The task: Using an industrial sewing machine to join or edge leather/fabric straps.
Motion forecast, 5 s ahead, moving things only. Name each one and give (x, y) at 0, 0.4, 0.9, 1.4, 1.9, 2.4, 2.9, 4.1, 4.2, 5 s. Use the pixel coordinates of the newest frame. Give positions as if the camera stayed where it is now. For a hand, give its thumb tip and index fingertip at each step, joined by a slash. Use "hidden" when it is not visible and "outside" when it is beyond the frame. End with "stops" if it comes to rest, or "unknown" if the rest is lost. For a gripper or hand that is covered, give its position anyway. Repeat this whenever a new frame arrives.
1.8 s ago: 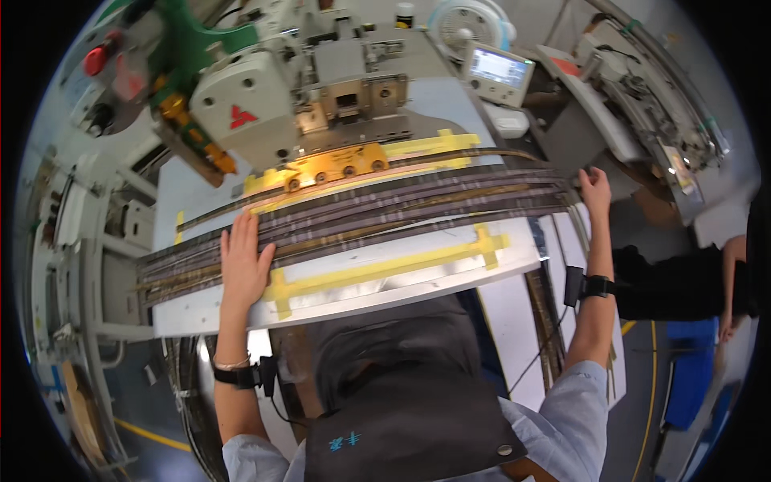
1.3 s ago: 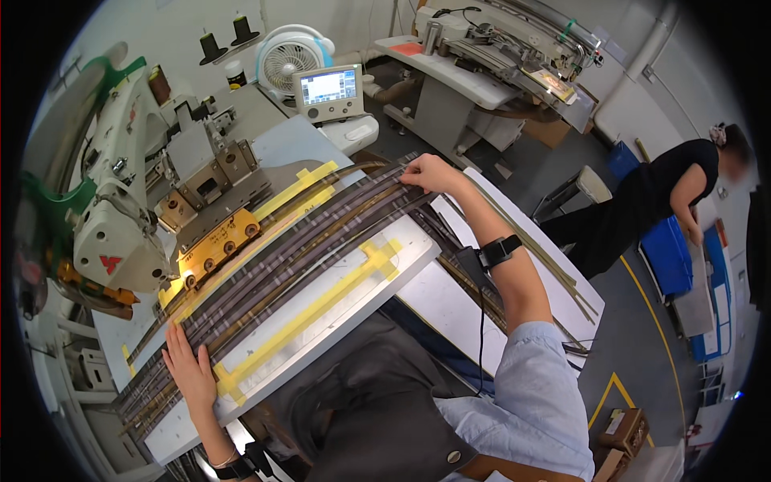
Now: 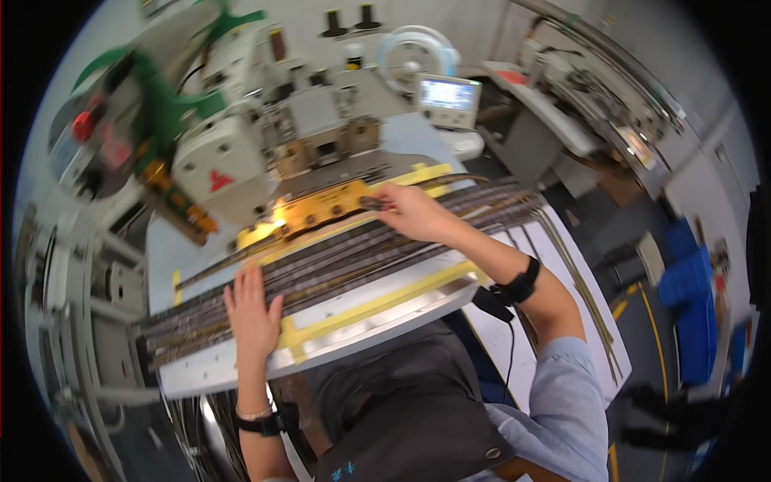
olive-brown patterned strap: (341, 222) (341, 222) (341, 222) (341, 222) (340, 226) (310, 278) (377, 298) (370, 292) stops
dark gray patterned strap: hidden hidden hidden hidden hidden hidden hidden (275, 242) (274, 242) (300, 233)
small thread snips: (373, 204) (337, 215) (308, 214) hidden hidden hidden hidden hidden hidden hidden
left hand: (276, 300)/(254, 271) (281, 298)/(258, 269) (281, 296)/(259, 269) (279, 298)/(262, 273) (288, 274)/(308, 274) (255, 299)/(262, 301) (285, 322)/(310, 334) (220, 288)/(201, 276) stops
right hand: (379, 215)/(376, 200) (343, 223)/(342, 210) (311, 220)/(313, 210) (394, 202)/(392, 191) (379, 243)/(371, 231) (303, 298)/(293, 296) (376, 233)/(371, 216) (445, 183)/(443, 168) (444, 183)/(441, 168) (343, 254)/(334, 224)

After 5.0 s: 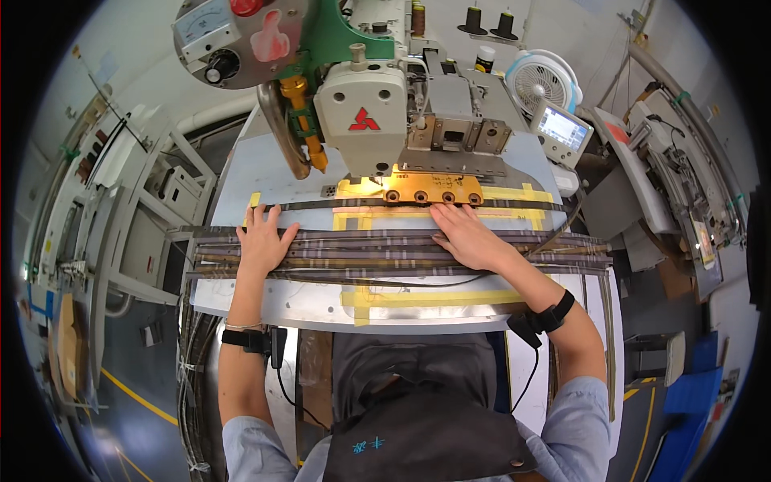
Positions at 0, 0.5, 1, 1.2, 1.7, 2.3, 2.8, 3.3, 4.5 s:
olive-brown patterned strap: (452, 284) (452, 284) (452, 284) (452, 284) (452, 284) (412, 297) (333, 285) (331, 275) (305, 272)
dark gray patterned strap: (406, 205) (404, 206) (410, 206) (415, 205) (413, 207) (361, 195) stops
left hand: (294, 228)/(276, 209) (292, 227)/(274, 209) (383, 237)/(377, 205) (383, 236)/(375, 205) (377, 231)/(371, 205) (360, 293)/(383, 295) (221, 279)/(247, 276) (287, 288)/(290, 278) (257, 282)/(272, 275)
right hand: (434, 240)/(435, 208) (432, 239)/(434, 208) (435, 236)/(436, 210) (474, 231)/(477, 210) (507, 221)/(506, 215) (448, 305)/(446, 296) (439, 293)/(442, 290) (422, 282)/(423, 277) (415, 283)/(415, 279)

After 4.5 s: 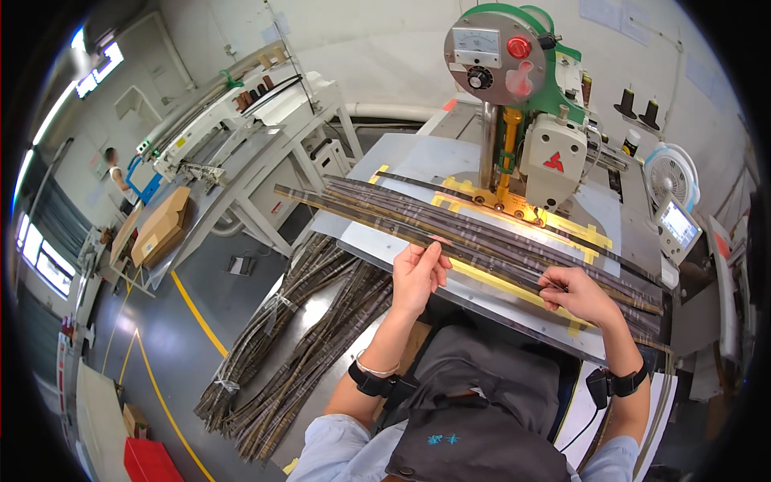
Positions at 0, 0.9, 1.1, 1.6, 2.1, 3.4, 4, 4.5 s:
olive-brown patterned strap: (464, 255) (489, 275) (491, 278) (475, 283) hidden hidden hidden hidden
bunch of patterned straps: (488, 242) (488, 242) (488, 242) (488, 242) (488, 242) (488, 242) (488, 242) (525, 258)
left hand: (434, 242)/(445, 243) (423, 245)/(431, 245) (426, 250)/(434, 243) (358, 242)/(374, 245) unknown
right hand: (543, 295)/(544, 292) (535, 305)/(543, 291) (536, 303)/(542, 289) (538, 276)/(539, 268) (524, 279)/(531, 245) (587, 306)/(588, 272) (578, 305)/(582, 273) (575, 305)/(580, 273)

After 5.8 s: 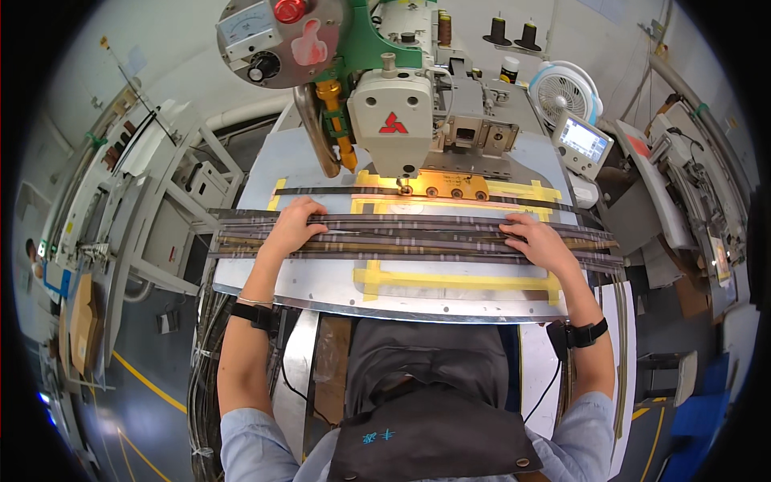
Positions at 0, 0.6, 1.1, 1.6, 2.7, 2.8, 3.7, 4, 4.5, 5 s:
left hand: (324, 231)/(321, 214) (322, 222)/(320, 209) (326, 213)/(327, 203) (374, 247)/(371, 226) (348, 226)/(338, 198) (348, 228)/(341, 201) (352, 233)/(346, 202) (349, 233)/(343, 202) (352, 236)/(345, 202) (356, 233)/(343, 201)
right hand: (509, 245)/(504, 229) (503, 229)/(504, 219) (504, 225)/(504, 215) (504, 223)/(500, 213) (508, 220)/(496, 215) (506, 222)/(494, 216) (505, 223)/(504, 221) (512, 224)/(514, 215) (568, 225)/(567, 220) (492, 244)/(489, 221)

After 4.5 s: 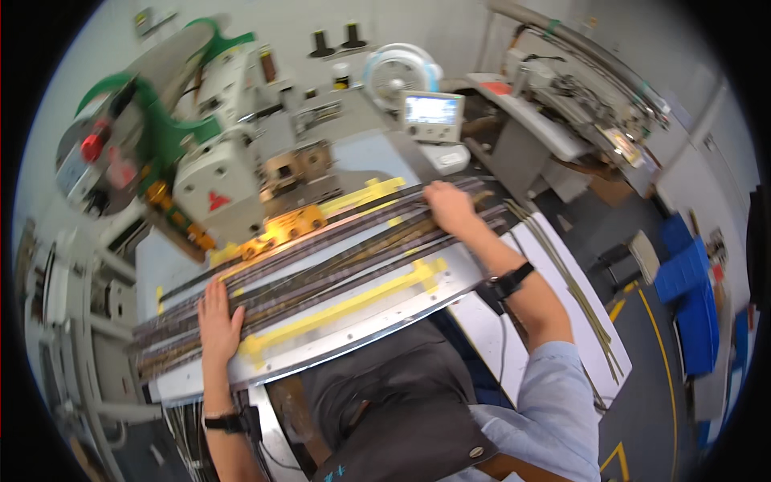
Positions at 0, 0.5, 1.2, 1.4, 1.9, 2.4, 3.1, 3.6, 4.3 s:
small thread snips: hidden (352, 249) (268, 245) (266, 247) (284, 280) (341, 242) (338, 243) (315, 239) (333, 219)
right hand: (434, 202)/(432, 197) (357, 262)/(346, 242) (276, 256)/(274, 248) (276, 260)/(273, 252) (295, 283)/(282, 267) (344, 248)/(339, 237) (342, 249)/(338, 238) (322, 248)/(320, 236) (339, 229)/(338, 218)

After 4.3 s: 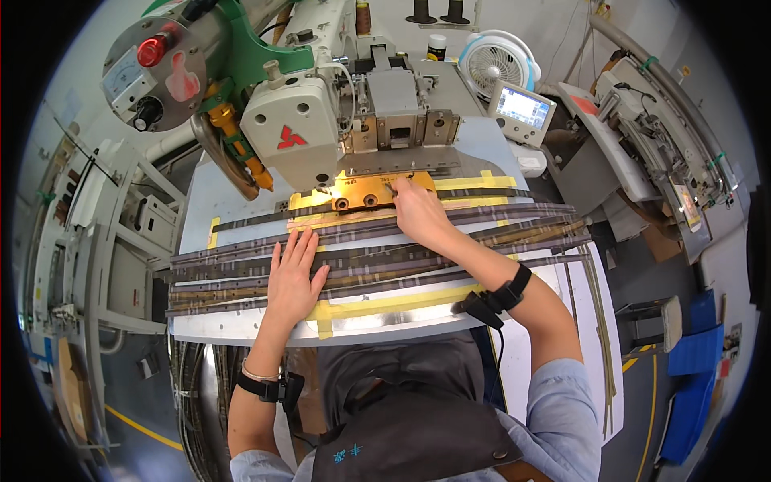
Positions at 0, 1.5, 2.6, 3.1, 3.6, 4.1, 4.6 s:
dark gray patterned strap: (367, 210) (390, 310) (381, 309) stops
purple-gray patterned strap: hidden hidden (345, 217) (337, 213) (349, 212) (361, 211) (369, 211)
small thread snips: (394, 190) (396, 253) hidden hidden hidden hidden hidden
right hand: (398, 203)/(400, 190) (398, 264)/(391, 249) (513, 198)/(512, 187) (506, 194)/(499, 183) (405, 246)/(386, 211) (401, 247)/(385, 211) (434, 233)/(422, 208)

